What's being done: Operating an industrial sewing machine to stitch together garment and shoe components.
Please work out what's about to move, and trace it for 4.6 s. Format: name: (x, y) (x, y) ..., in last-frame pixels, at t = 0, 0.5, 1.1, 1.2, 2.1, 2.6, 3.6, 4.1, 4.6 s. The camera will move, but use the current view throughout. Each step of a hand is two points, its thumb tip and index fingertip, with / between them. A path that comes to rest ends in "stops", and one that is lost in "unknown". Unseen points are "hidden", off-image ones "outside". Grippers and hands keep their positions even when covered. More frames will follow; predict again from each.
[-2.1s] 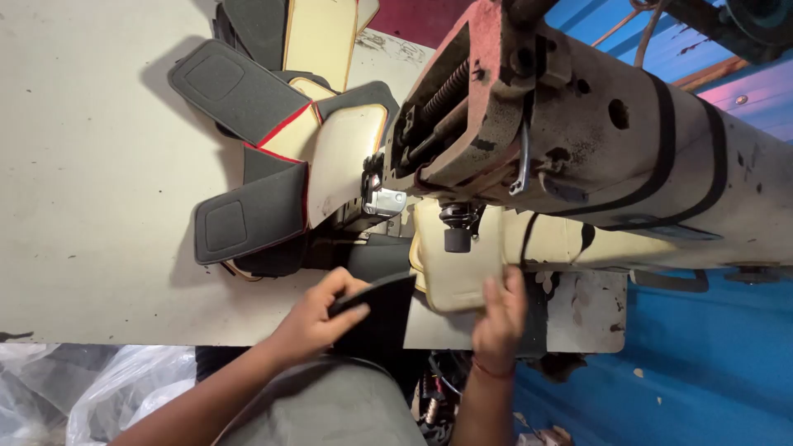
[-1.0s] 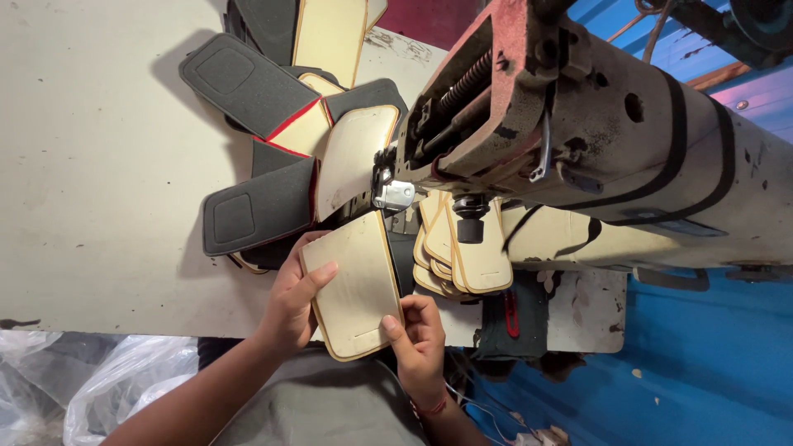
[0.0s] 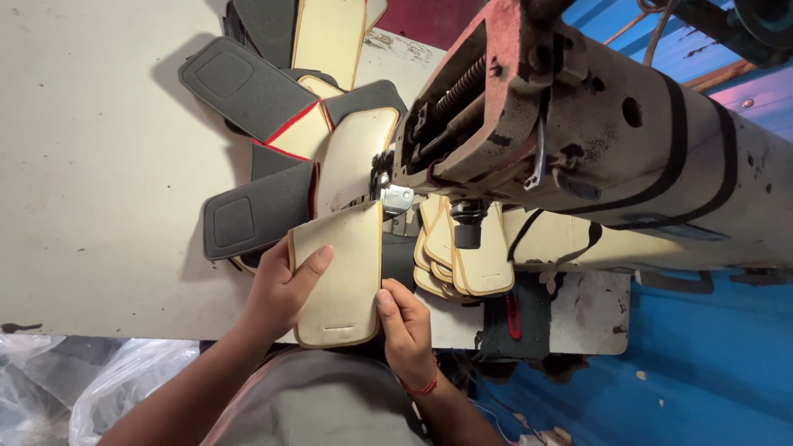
cream panel with tan edging: (337, 275) (336, 270) (331, 258) (333, 255) (330, 248) (332, 231) (331, 159) (320, 134) (288, 185)
left hand: (327, 252)/(332, 240) (327, 238)/(332, 225) (321, 225)/(329, 213) (324, 222)/(332, 212) (313, 288)/(319, 258) (321, 285)/(325, 253) (324, 209)/(325, 179) (323, 183)/(313, 152) (331, 222)/(339, 215)
right hand: (381, 294)/(363, 287) (447, 284)/(454, 268) (612, 277)/(633, 269) (561, 289)/(560, 275) (366, 314)/(345, 314) (368, 299)/(345, 295) (357, 275)/(344, 270) (353, 297)/(351, 290) (349, 295)/(350, 289)

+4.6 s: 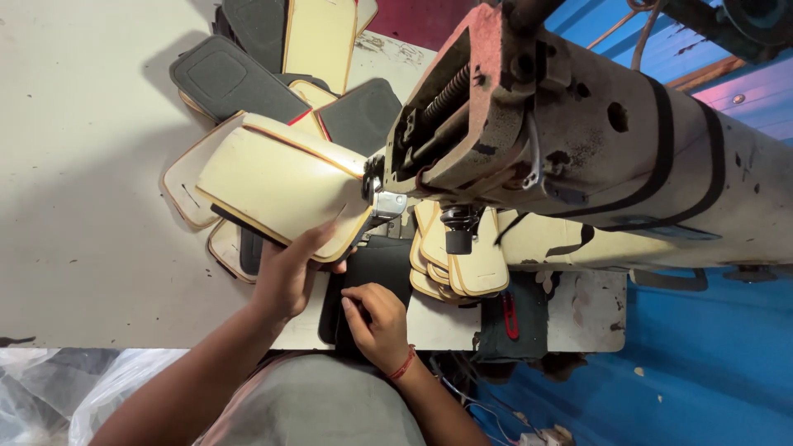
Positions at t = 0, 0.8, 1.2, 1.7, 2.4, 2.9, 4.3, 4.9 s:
cream panel with tan edging: (283, 192) (300, 211) (304, 212) (303, 185) (305, 208) (308, 225) (327, 237) (327, 204)
left hand: (326, 228)/(334, 221) (321, 239)/(320, 226) (332, 232)/(329, 219) (309, 208)/(336, 207) (316, 224)/(358, 259) (338, 237)/(377, 263) (306, 268)/(292, 238) (318, 230)/(296, 198)
right hand: (346, 300)/(347, 294) (345, 301)/(346, 294) (344, 304)/(345, 297) (348, 303)/(349, 297) (350, 314)/(356, 306) (343, 316)/(354, 307) (368, 290)/(350, 295) (372, 256)/(355, 261)

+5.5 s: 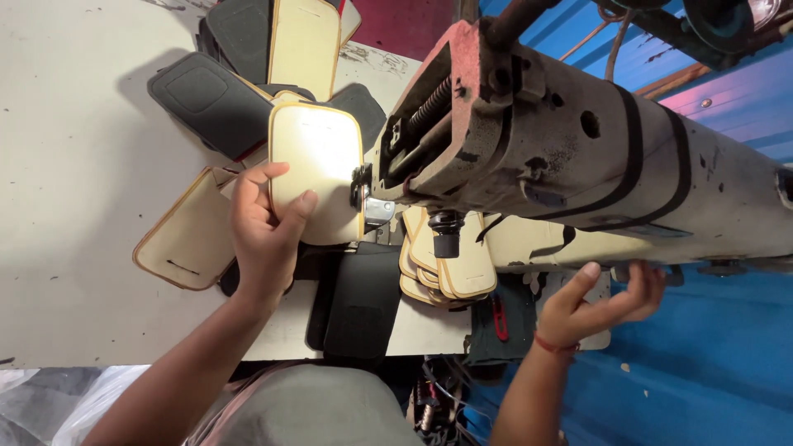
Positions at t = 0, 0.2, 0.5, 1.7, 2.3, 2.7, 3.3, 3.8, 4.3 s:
cream panel with tan edging: (316, 173) (316, 160) (312, 151) (328, 191) (328, 191) (328, 191) (328, 191) hidden hidden
cream panel with tan edging: (466, 260) (466, 260) (466, 260) (470, 262) (351, 304) (338, 304) (324, 290) (320, 276) (325, 263)
black fabric panel: (363, 304) (363, 304) (363, 304) (369, 308) (336, 254) (323, 252) hidden hidden hidden
left hand: (309, 196)/(287, 169) (310, 182)/(289, 158) (308, 171)/(289, 152) (350, 305)/(346, 260) (314, 271)/(334, 261) (310, 289)/(325, 269) (301, 272)/(314, 251) (295, 245)/(305, 219) (302, 237)/(310, 218)
right hand: (595, 270)/(633, 265) (596, 271)/(627, 264) (568, 275)/(605, 270) (478, 277)/(510, 257) (388, 324)/(387, 315) (376, 325)/(377, 317) (370, 305)/(365, 306) (464, 291)/(476, 282) (591, 262)/(625, 260)

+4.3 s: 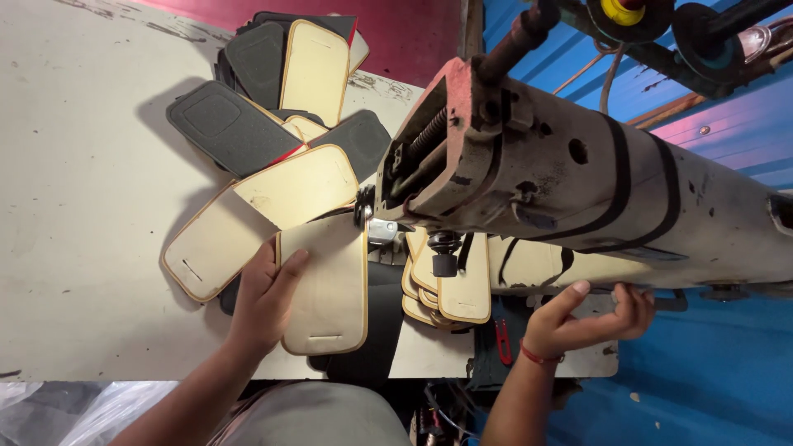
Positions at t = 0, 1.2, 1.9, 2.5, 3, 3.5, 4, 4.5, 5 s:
cream panel with tan edging: (323, 284) (321, 286) (321, 285) (320, 284) (318, 270) (319, 241) (320, 208) (305, 206) (295, 238)
left hand: (302, 258)/(311, 238) (296, 254)/(312, 235) (313, 308)/(314, 288) (312, 324)/(318, 309) (312, 314)/(321, 282) (313, 271)/(321, 246) (317, 235)/(324, 214) (314, 224)/(315, 208) (300, 264)/(307, 248)
right hand: (585, 286)/(619, 285) (365, 341)/(353, 335) (358, 346)/(343, 345) (358, 345)/(341, 347) (359, 333)/(345, 337) (358, 301)/(343, 304) (358, 321)/(351, 318) (351, 329)/(352, 325) (348, 333)/(349, 330)

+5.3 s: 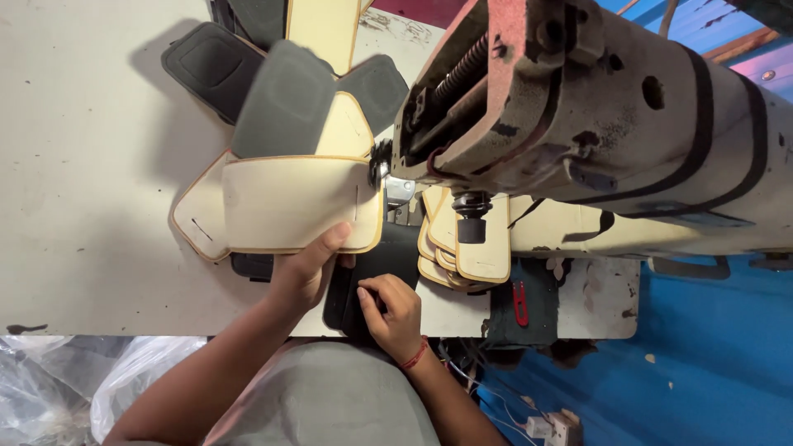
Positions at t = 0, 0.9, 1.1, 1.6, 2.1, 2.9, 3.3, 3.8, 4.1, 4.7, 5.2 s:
cream panel with tan edging: (302, 206) (304, 175) (302, 194) (316, 210) (320, 211) (324, 226) (331, 232) (329, 211) (330, 189) (327, 143) (339, 121)
left hand: (343, 230)/(342, 222) (320, 193)/(339, 194) (322, 204)/(349, 204) (398, 289)/(404, 278) (298, 210)/(281, 176) (310, 230)/(289, 197) (312, 245)/(296, 218) (330, 242)/(306, 205) (333, 217)/(306, 180) (330, 164)/(301, 129) (338, 142)/(315, 111)
right hand: (362, 289)/(364, 285) (362, 288)/(363, 283) (361, 289)/(363, 285) (365, 301)/(375, 299) (355, 294)/(349, 279) (354, 295)/(335, 297) (370, 294)/(352, 297) (376, 271)/(361, 277) (386, 252)/(374, 257) (639, 259)/(657, 257) (631, 263)/(660, 253)

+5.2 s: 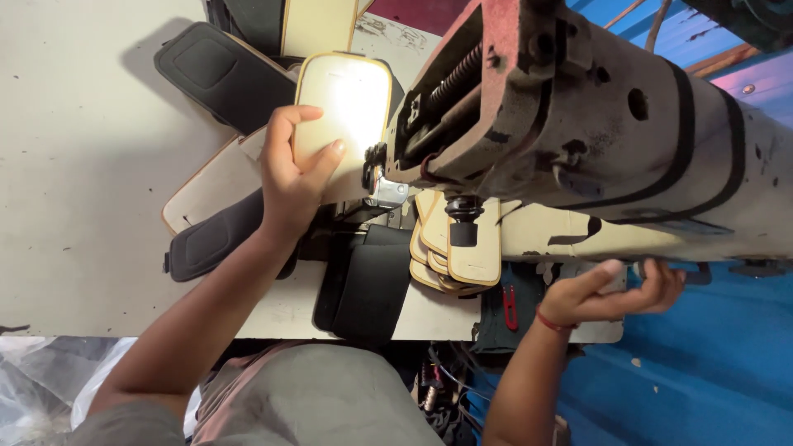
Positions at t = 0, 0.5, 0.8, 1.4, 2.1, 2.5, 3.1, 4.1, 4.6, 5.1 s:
cream panel with tan edging: (341, 126) (333, 191) (333, 191) (333, 191) (333, 191) (333, 191) (333, 191) (333, 191) hidden hidden
cream panel with tan edging: (473, 250) (473, 250) (473, 250) (477, 245) (370, 279) (343, 278) (336, 274) (327, 262) (328, 255) (328, 251)
black fabric panel: (372, 292) (372, 292) (370, 287) (382, 331) (343, 236) (385, 248) (380, 248) hidden hidden hidden
left hand: (338, 146)/(318, 116) (373, 284)/(375, 272) (364, 289)/(359, 234) (370, 328)/(365, 315) (345, 263)/(357, 244) (328, 262)/(346, 248) (325, 267)/(336, 244) (327, 239)/(324, 211) (327, 231)/(328, 203) (326, 226)/(326, 195)
right hand: (619, 268)/(645, 259) (508, 269)/(537, 259) (483, 257)/(522, 247) (464, 260)/(507, 239) (410, 313)/(416, 300) (383, 313)/(390, 295) (381, 311)/(388, 290) (373, 289)/(367, 298) (592, 266)/(618, 263) (422, 293)/(423, 271)

